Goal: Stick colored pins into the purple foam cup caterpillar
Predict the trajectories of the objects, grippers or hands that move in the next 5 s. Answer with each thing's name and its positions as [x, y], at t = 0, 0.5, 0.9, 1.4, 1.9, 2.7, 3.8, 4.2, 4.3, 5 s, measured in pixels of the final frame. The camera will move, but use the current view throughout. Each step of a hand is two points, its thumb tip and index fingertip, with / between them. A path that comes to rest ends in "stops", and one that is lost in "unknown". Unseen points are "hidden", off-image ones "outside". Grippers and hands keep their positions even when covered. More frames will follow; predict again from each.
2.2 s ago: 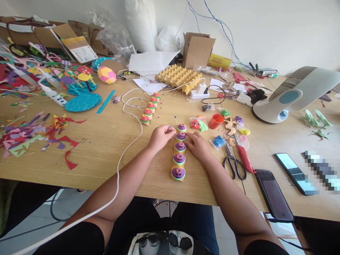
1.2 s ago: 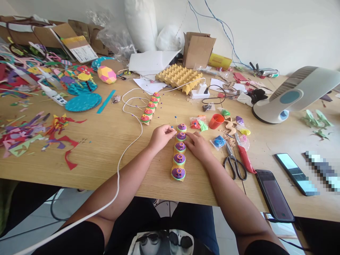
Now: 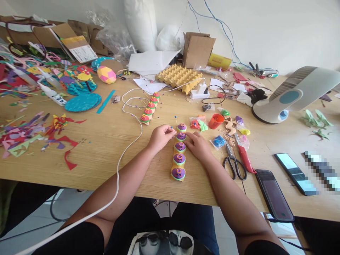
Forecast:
left hand: [177, 132]/[173, 133] [176, 132]/[174, 134] [176, 133]/[174, 134] [176, 133]/[174, 134] [174, 135]/[175, 131] [176, 133]/[176, 133] [175, 134]/[176, 133] [171, 131]/[170, 125] [170, 130]/[169, 124] [171, 127]/[170, 128]

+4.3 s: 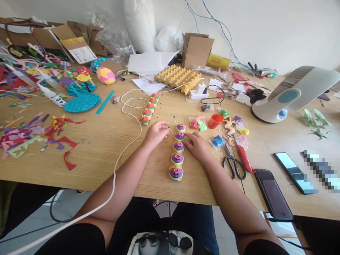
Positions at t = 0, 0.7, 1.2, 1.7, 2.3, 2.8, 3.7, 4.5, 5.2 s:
left hand: [169, 130]/[169, 124] [170, 127]/[170, 128] [161, 118]/[165, 120] [162, 119]/[164, 119] [166, 123]/[167, 123] [168, 129]/[167, 124] [175, 135]/[173, 131] [176, 133]/[173, 133] [176, 133]/[174, 133]
right hand: [184, 141]/[183, 135] [184, 141]/[183, 134] [188, 140]/[184, 134] [196, 138]/[189, 136] [191, 136]/[188, 135] [191, 137]/[186, 135] [183, 142]/[183, 134] stops

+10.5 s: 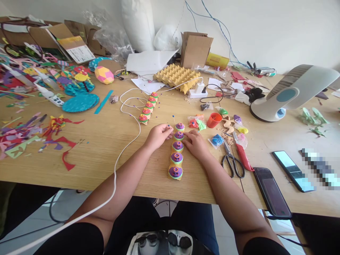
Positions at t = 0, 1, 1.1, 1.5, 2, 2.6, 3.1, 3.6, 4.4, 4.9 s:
left hand: [175, 129]/[173, 131] [175, 129]/[173, 131] [175, 129]/[173, 131] [175, 130]/[174, 132] [175, 131]/[174, 133] [175, 131]/[174, 134] [174, 134]/[174, 132] [169, 133]/[171, 127] [173, 140]/[169, 130] [172, 137]/[169, 130]

